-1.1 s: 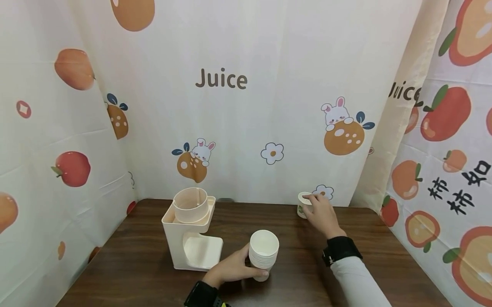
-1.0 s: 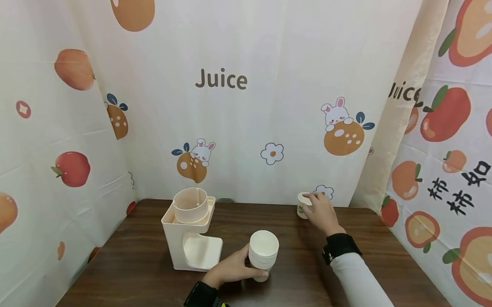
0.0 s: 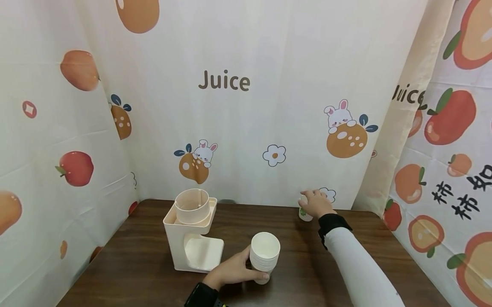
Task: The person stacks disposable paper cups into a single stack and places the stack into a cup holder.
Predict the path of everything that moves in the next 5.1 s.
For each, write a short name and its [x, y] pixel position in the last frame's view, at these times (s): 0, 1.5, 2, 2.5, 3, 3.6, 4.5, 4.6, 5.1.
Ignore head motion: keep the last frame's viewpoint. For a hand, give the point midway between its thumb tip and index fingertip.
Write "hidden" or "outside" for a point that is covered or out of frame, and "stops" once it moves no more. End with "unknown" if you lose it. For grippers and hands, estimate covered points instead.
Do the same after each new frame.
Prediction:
white paper cup with green print: [305, 209] [304, 225] [302, 232] [301, 239] [299, 244] [296, 244] [287, 223] [286, 223] [273, 232]
right hand: [301, 198] [298, 221] [296, 228] [295, 236] [293, 240] [289, 238] [279, 222] [278, 223] [264, 233]

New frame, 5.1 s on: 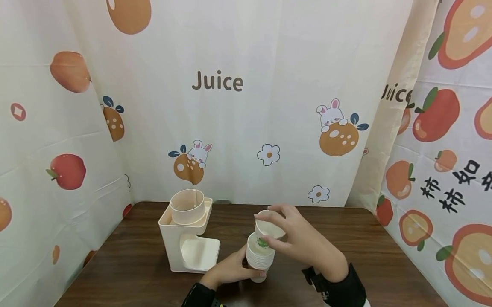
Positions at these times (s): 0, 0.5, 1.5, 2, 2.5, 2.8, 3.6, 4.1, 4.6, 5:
white paper cup with green print: [268, 229] [263, 236] [260, 245] [260, 245] [261, 245] [261, 245] [261, 244] [261, 244] [260, 242] [261, 232]
stack of white paper cups: [260, 258] [259, 260] [259, 260] [259, 260] [259, 259] [260, 258] [260, 257] [260, 256] [260, 255] [260, 245]
left hand: [262, 258] [262, 259] [262, 257] [262, 257] [262, 258] [262, 259] [257, 260] [257, 260] [257, 257] [257, 247]
right hand: [260, 231] [255, 238] [252, 250] [252, 250] [255, 245] [261, 247] [263, 259] [261, 258] [261, 255] [264, 247]

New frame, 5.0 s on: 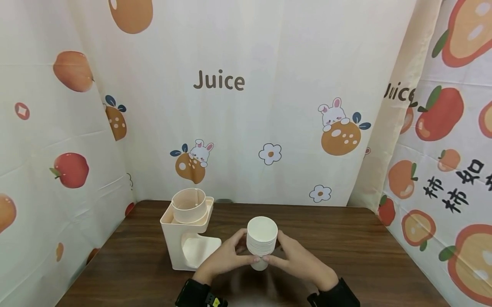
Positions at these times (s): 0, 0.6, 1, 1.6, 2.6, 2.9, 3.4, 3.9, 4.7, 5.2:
white paper cup with green print: [262, 231] [263, 217] [261, 210] [245, 192] [198, 160] [192, 165] [191, 173] [188, 176] [188, 183] [187, 184]
stack of white paper cups: [261, 244] [262, 230] [259, 224] [244, 206] [196, 174] [191, 177] [190, 185] [188, 188] [188, 194] [188, 195]
left hand: [258, 246] [258, 233] [255, 226] [239, 211] [192, 180] [187, 182] [185, 189] [183, 192] [182, 197] [182, 198]
right hand: [265, 246] [265, 232] [263, 227] [249, 208] [204, 177] [198, 180] [197, 187] [197, 190] [197, 196] [197, 196]

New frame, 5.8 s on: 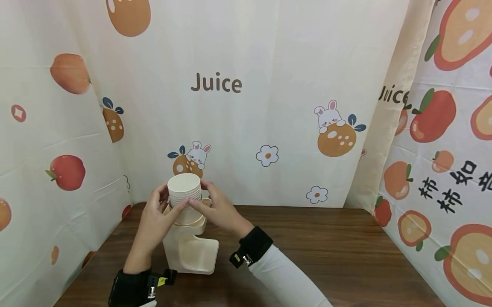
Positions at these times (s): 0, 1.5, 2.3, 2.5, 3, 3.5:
left hand: [176, 192] [177, 201] [173, 206] [172, 209] [179, 212] [211, 216]
right hand: [190, 191] [191, 198] [197, 202] [203, 202] [222, 207] [245, 212]

